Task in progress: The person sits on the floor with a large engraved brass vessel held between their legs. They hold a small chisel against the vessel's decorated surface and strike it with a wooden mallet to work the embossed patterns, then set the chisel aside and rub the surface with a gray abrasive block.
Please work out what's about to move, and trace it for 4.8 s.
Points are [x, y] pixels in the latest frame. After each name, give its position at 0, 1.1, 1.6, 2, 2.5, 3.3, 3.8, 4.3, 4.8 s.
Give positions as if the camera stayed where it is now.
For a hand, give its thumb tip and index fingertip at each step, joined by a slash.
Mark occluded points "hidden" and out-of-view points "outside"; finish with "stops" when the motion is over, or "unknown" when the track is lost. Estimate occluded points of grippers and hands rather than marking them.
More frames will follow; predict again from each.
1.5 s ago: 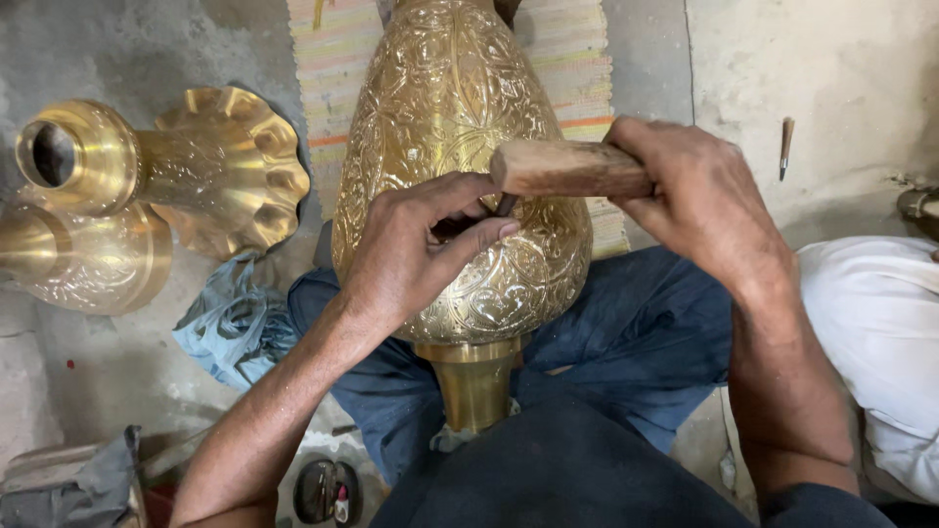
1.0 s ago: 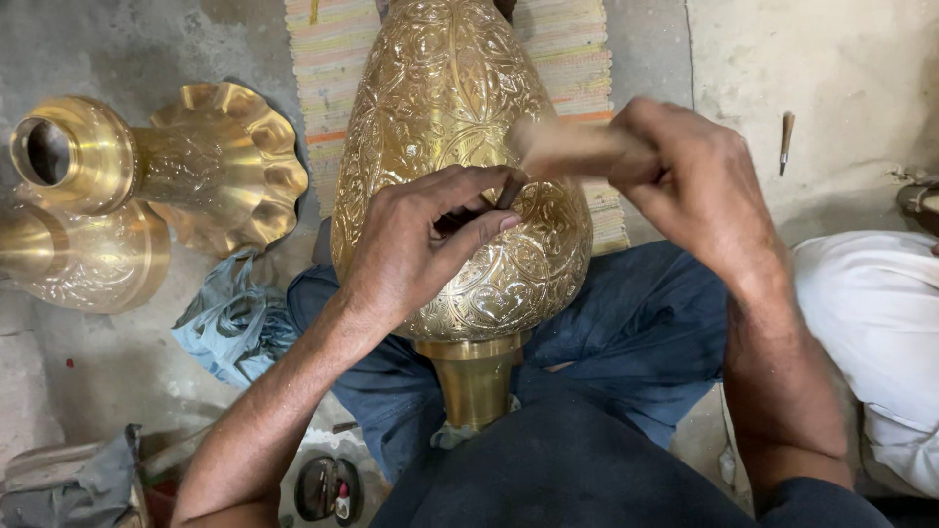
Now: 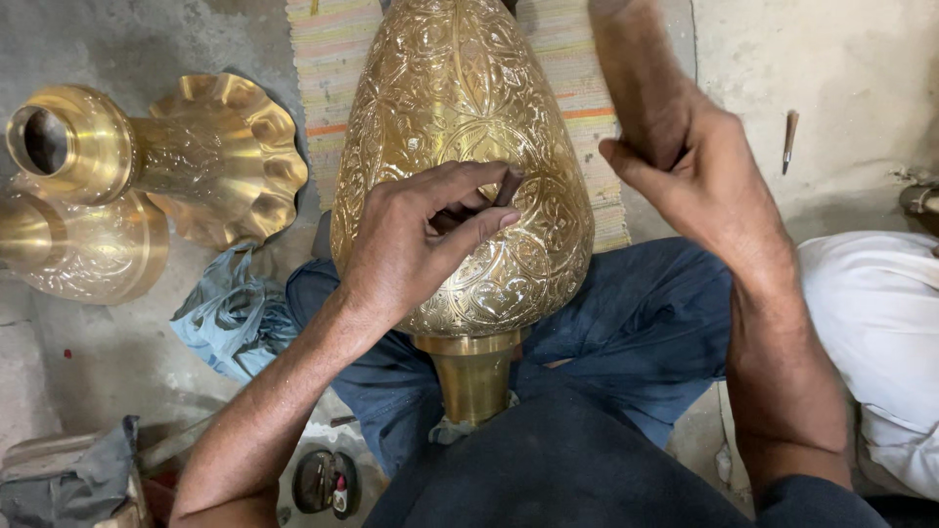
wooden mallet: [646, 85] [581, 159] [610, 141] [583, 160] [631, 105] [587, 169] [537, 153] [613, 108] [594, 87]
small metal chisel: [506, 189] [504, 197] [504, 192] [501, 200] [503, 197] [496, 210] [304, 225] [406, 229] [495, 152]
large engraved brass vessel: [461, 173] [461, 173] [461, 173] [461, 173] [461, 173] [461, 173] [461, 170] [470, 153] [460, 159]
left hand: [508, 221]/[502, 178] [507, 220]/[500, 179] [507, 225]/[503, 181] [505, 226]/[501, 181] [505, 227]/[501, 179] [504, 233]/[498, 194] [323, 223]/[299, 198] [418, 232]/[399, 203] [501, 178]/[487, 132]
right hand: [621, 166]/[648, 133] [615, 176]/[627, 133] [611, 174]/[631, 157] [620, 176]/[637, 130] [629, 168]/[632, 132] [624, 181]/[635, 136] [520, 239]/[573, 142] [576, 178]/[638, 123] [586, 159]/[627, 92]

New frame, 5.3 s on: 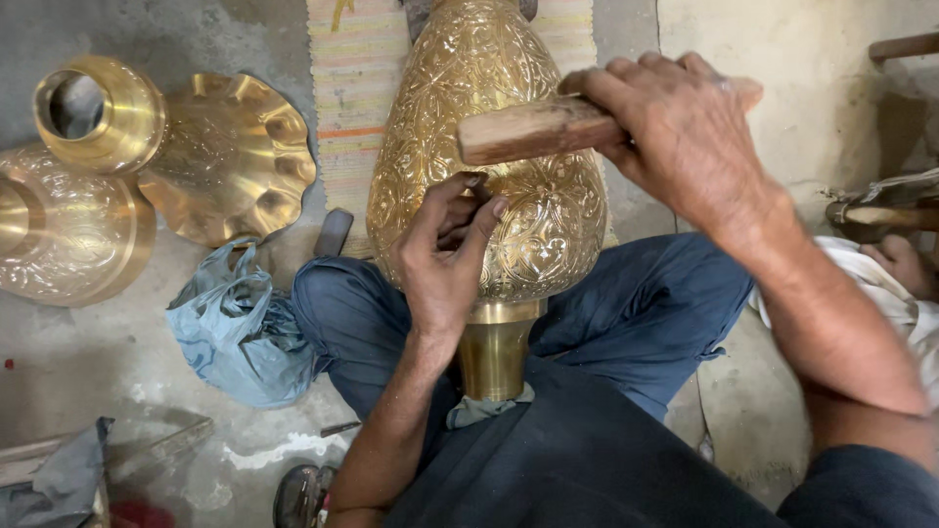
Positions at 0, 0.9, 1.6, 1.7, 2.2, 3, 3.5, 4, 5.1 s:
wooden mallet: [580, 123] [582, 123] [591, 174] [592, 181] [597, 215] stops
small metal chisel: [481, 192] hidden hidden hidden hidden [454, 245] [475, 266] stops
gray abrasive block: [333, 233] [333, 233] [333, 233] [318, 237] [295, 179] [484, 228] [483, 215] stops
left hand: [498, 213]/[474, 184] [497, 223]/[474, 208] [287, 179]/[278, 178] [332, 204]/[304, 206] [323, 184]/[263, 169] [453, 261]/[451, 234] [463, 269]/[477, 257] [464, 267]/[474, 252] [457, 264]/[472, 252]
right hand: [588, 138]/[575, 84] [590, 117]/[583, 78] [567, 180]/[580, 158] [573, 167]/[560, 154] [602, 171]/[624, 126] [492, 229]/[488, 185] [495, 268]/[496, 249] stops

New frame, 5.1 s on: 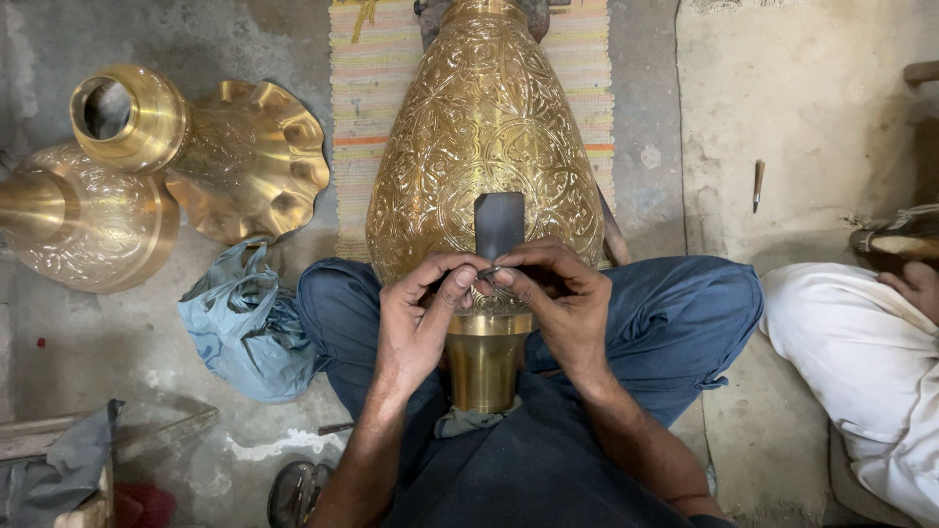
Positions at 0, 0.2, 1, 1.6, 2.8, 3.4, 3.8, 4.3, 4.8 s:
small metal chisel: [486, 274] [486, 273] [454, 243] [429, 274] [434, 286] [445, 271] [450, 256] [443, 268] [445, 251]
gray abrasive block: [499, 227] [499, 227] [486, 211] [467, 229] [474, 231] [482, 227] [486, 223] [483, 220] [484, 198]
left hand: [470, 274]/[485, 263] [470, 274]/[485, 265] [447, 261]/[449, 234] [437, 294]/[440, 252] [444, 291]/[452, 244] [447, 289]/[458, 235] [454, 292]/[462, 242] [448, 286]/[458, 231] [453, 273]/[463, 214]
right hand: [506, 278]/[507, 261] [506, 279]/[508, 262] [468, 267]/[498, 155] [451, 279]/[483, 170] [460, 282]/[490, 173] [468, 279]/[494, 171] [468, 278]/[499, 168] [464, 273]/[494, 162] [475, 253]/[499, 140]

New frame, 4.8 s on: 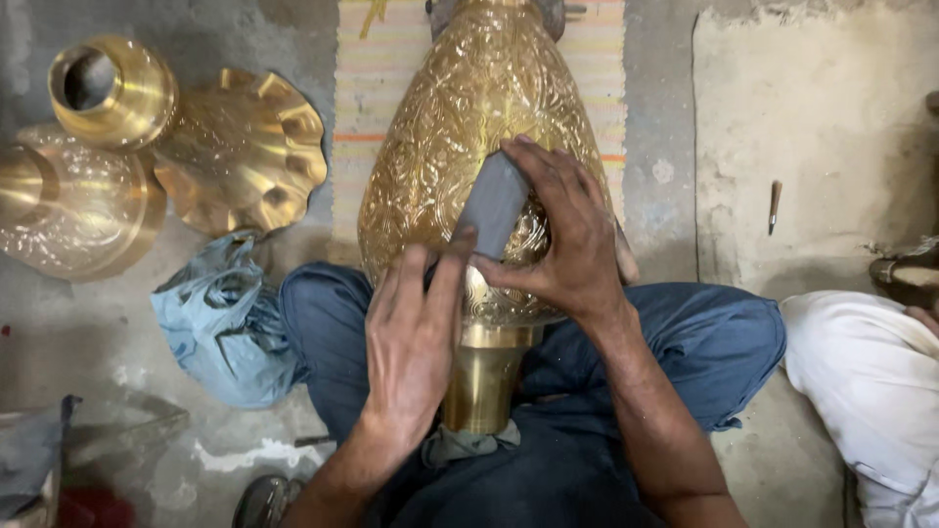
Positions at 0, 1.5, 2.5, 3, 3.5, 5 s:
small metal chisel: [448, 257] [444, 287] [441, 298] hidden hidden hidden
gray abrasive block: [491, 205] [491, 235] [490, 236] [496, 233] [491, 235] [486, 243]
left hand: [455, 281]/[469, 219] [460, 294]/[461, 247] [458, 297]/[456, 251] [463, 294]/[464, 247] [462, 298]/[460, 249] [450, 295]/[453, 247]
right hand: [478, 262]/[511, 145] [471, 294]/[504, 173] [475, 294]/[505, 176] [477, 294]/[506, 167] [473, 293]/[498, 171] [466, 298]/[495, 174]

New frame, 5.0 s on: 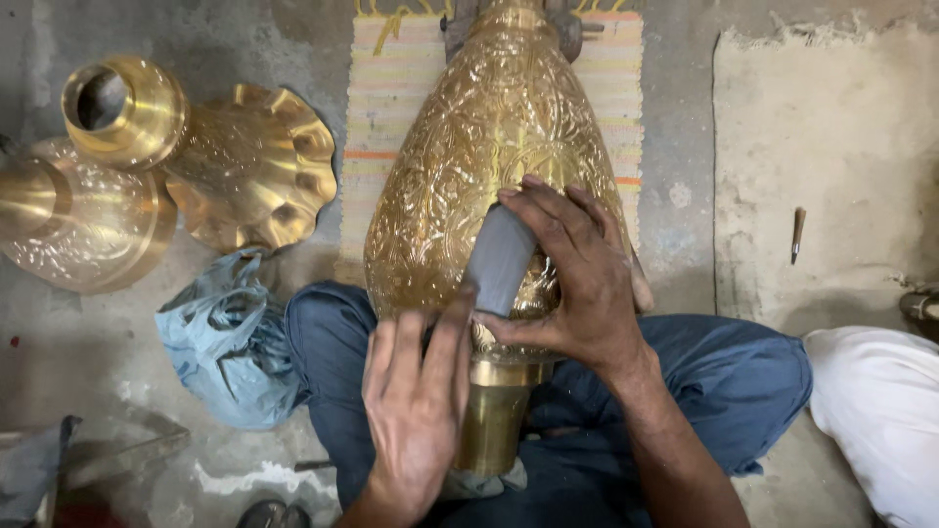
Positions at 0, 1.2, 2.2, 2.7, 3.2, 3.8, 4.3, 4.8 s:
left hand: [461, 313]/[465, 266] [477, 323]/[481, 269] [475, 308]/[478, 263] stops

